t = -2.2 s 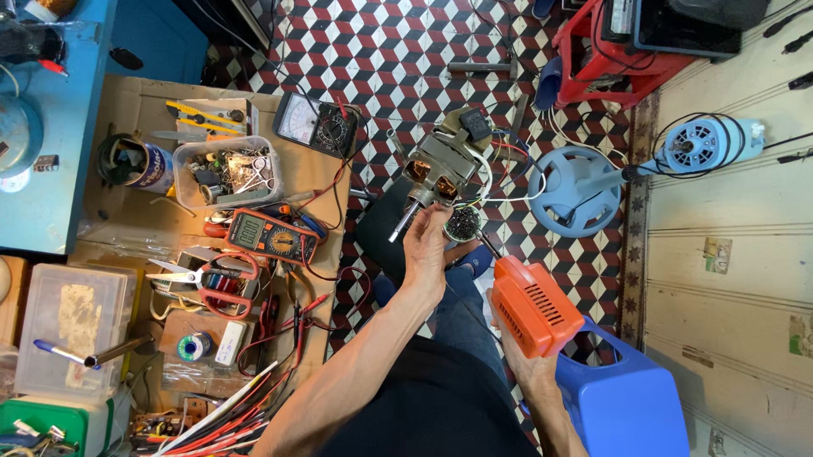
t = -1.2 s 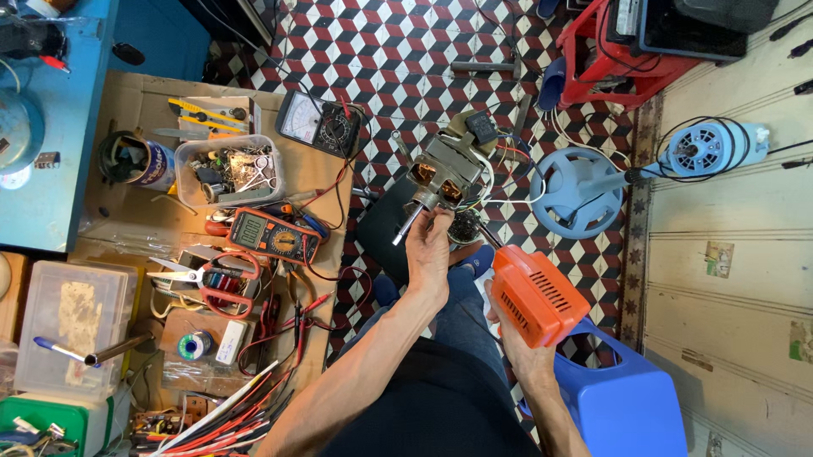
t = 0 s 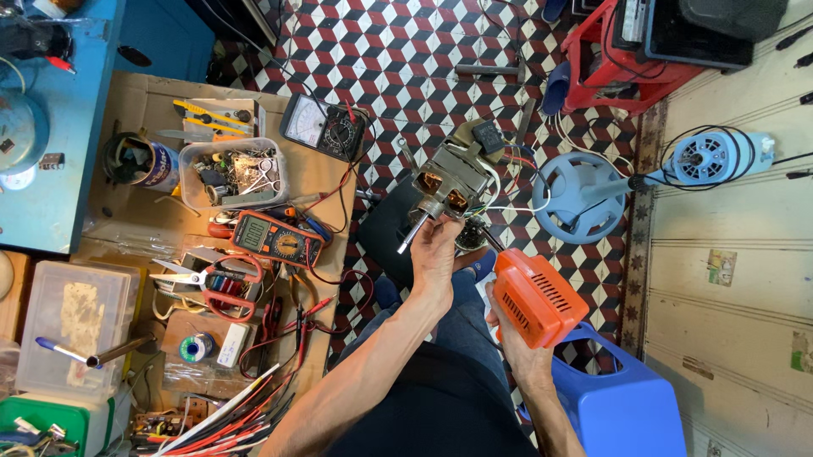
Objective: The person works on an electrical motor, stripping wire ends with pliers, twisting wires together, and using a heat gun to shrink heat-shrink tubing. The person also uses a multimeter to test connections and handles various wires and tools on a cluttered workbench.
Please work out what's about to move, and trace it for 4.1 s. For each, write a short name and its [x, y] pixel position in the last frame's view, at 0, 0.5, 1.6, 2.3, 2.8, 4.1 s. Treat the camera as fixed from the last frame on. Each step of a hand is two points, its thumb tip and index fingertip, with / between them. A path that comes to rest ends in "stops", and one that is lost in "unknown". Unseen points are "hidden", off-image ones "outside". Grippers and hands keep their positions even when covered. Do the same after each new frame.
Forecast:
right hand: [491, 293]/[495, 291] [488, 293]/[489, 305] [488, 295]/[486, 297] [487, 293]/[484, 300] stops

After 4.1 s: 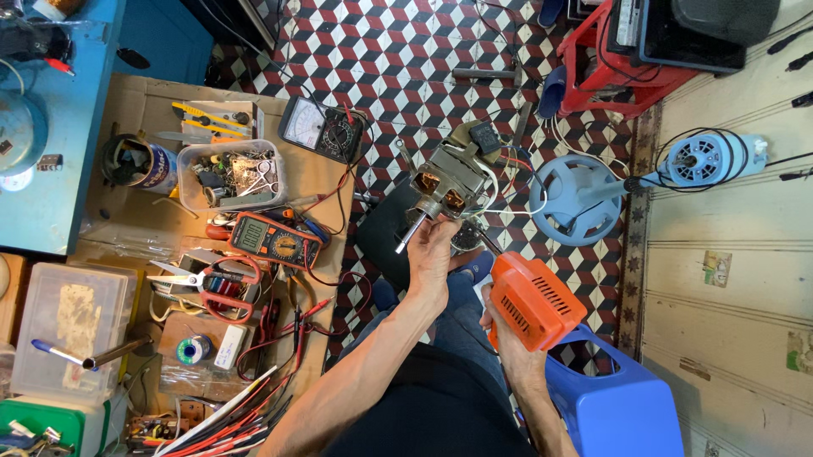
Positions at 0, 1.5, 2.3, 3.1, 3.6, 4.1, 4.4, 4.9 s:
orange soldering gun: [533, 302] [557, 316] [525, 331] [249, 214] [235, 171] [236, 159] stops
small round flux tub: [466, 235] [469, 238] [401, 274] outside [11, 217] [28, 197] stops
bundle of motor lead wires: [475, 213] [483, 214] [508, 209] [508, 209] [508, 209] [508, 209] [508, 209] [465, 187]
left hand: [457, 223]/[454, 218] [451, 225]/[457, 221] [367, 279]/[377, 263] outside [21, 218]/outside [231, 261]/[225, 250] [409, 253]/[421, 260] [455, 217]/[450, 207]
right hand: [488, 297]/[484, 306] [503, 304]/[502, 303] [479, 311]/[499, 292] [240, 232]/[240, 205] [229, 189]/[219, 156] [319, 320]/[322, 305] [481, 246]/[471, 248] [477, 203]/[473, 190]

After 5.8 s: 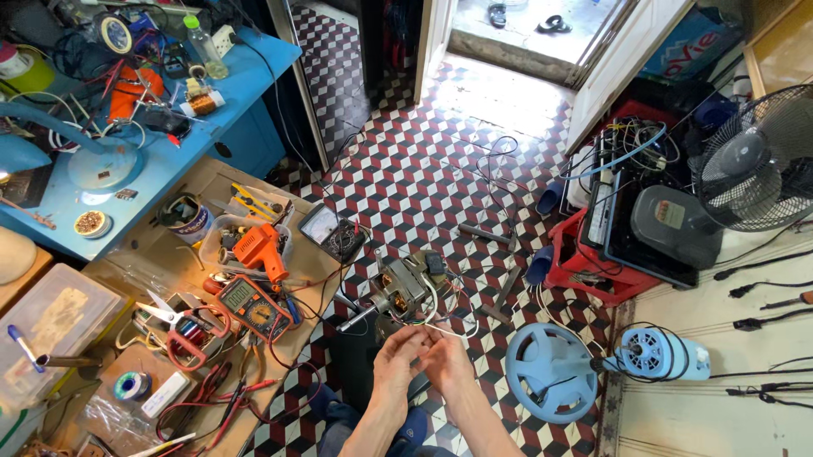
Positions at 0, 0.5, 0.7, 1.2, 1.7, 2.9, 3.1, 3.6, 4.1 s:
left hand: [416, 339]/[417, 332] [418, 342]/[416, 332] [415, 337]/[412, 326] [419, 332]/[418, 323] [423, 329]/[417, 323] [395, 317]/[401, 323] [398, 322]/[402, 323] [398, 320]/[403, 325] [406, 318]/[407, 321]
right hand: [436, 326]/[426, 324] [445, 322]/[438, 323] [453, 313]/[443, 314] [444, 329]/[440, 325] [448, 337]/[444, 334] [422, 332]/[422, 334] [432, 326]/[424, 328] [430, 324]/[430, 323] [436, 325]/[433, 324]

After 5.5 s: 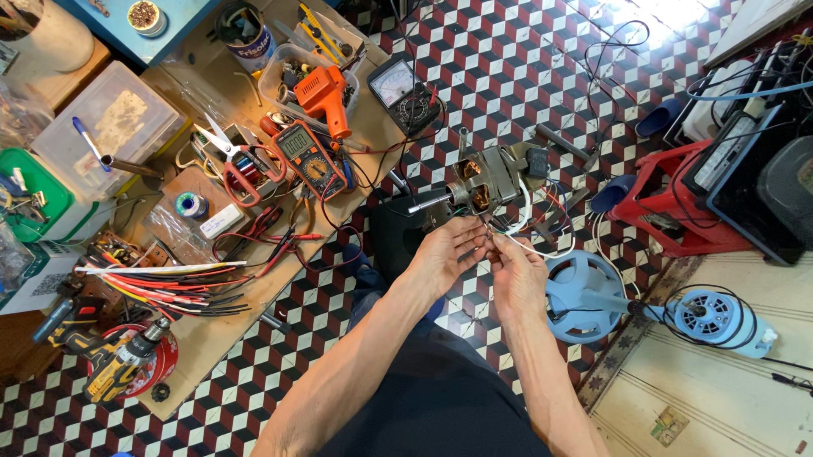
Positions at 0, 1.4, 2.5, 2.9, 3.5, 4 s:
right hand: [502, 239]/[503, 238] [512, 239]/[512, 234] [511, 236]/[510, 232] [502, 242]/[500, 234] [494, 234]/[493, 231] [494, 231]/[490, 228]

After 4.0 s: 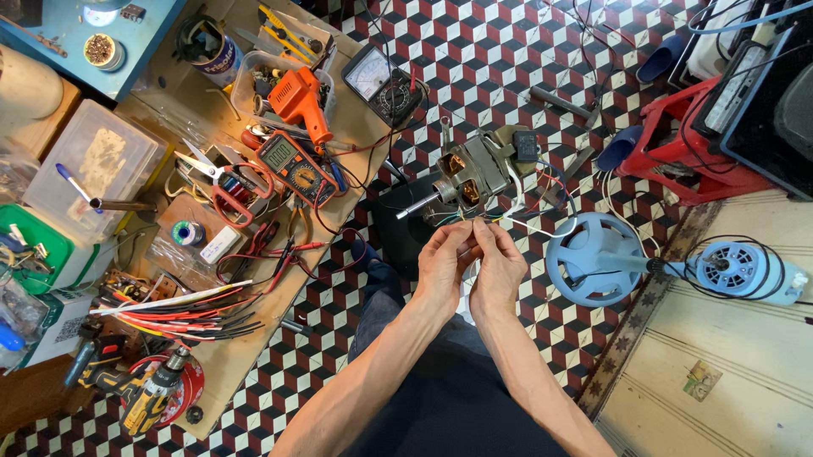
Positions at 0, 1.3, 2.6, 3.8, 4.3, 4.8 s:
left hand: [463, 227]/[466, 228] [460, 225]/[464, 229] [461, 222]/[463, 229] [458, 210]/[464, 213] [457, 212]/[464, 215] [472, 221]/[465, 218]
right hand: [481, 226]/[477, 223] [503, 247]/[501, 236] [501, 209]/[501, 219] [503, 201]/[501, 212] stops

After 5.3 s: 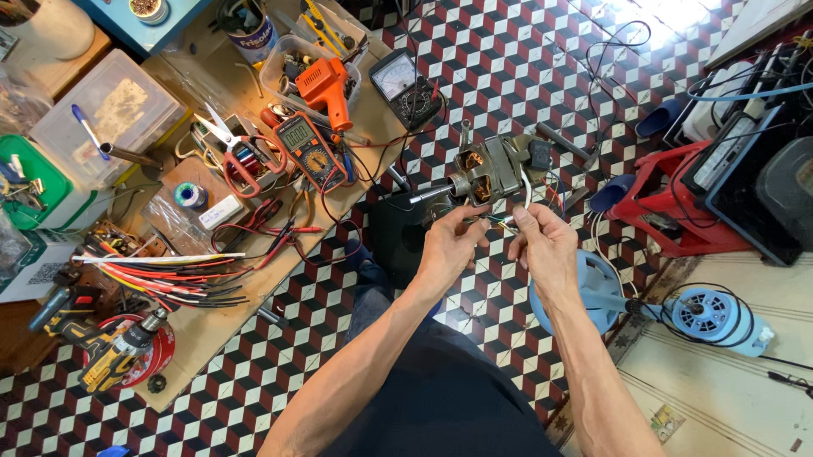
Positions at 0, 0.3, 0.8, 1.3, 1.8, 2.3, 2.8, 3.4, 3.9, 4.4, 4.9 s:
bundle of motor lead wires: [499, 221] [499, 222] [502, 227] [488, 224] [487, 225] [486, 229] [477, 225] [478, 224] [479, 223] [477, 224] [468, 227]
left hand: [485, 223]/[486, 209] [485, 224]/[486, 211] [492, 232]/[489, 221] [478, 230]/[481, 225] [487, 235]/[482, 215] [486, 236]/[485, 238] [439, 220]/[436, 214] [445, 210]/[438, 192] [443, 211]/[441, 195] [441, 221]/[445, 225] [445, 238]/[440, 236]
right hand: [518, 210]/[509, 218] [518, 211]/[509, 219] [523, 220]/[535, 204] [497, 230]/[497, 222] [497, 233]/[494, 224] [497, 237]/[495, 226] [494, 236]/[495, 228] [494, 234]/[494, 226] [495, 234]/[495, 227] [498, 235]/[501, 223] [464, 233]/[457, 234]

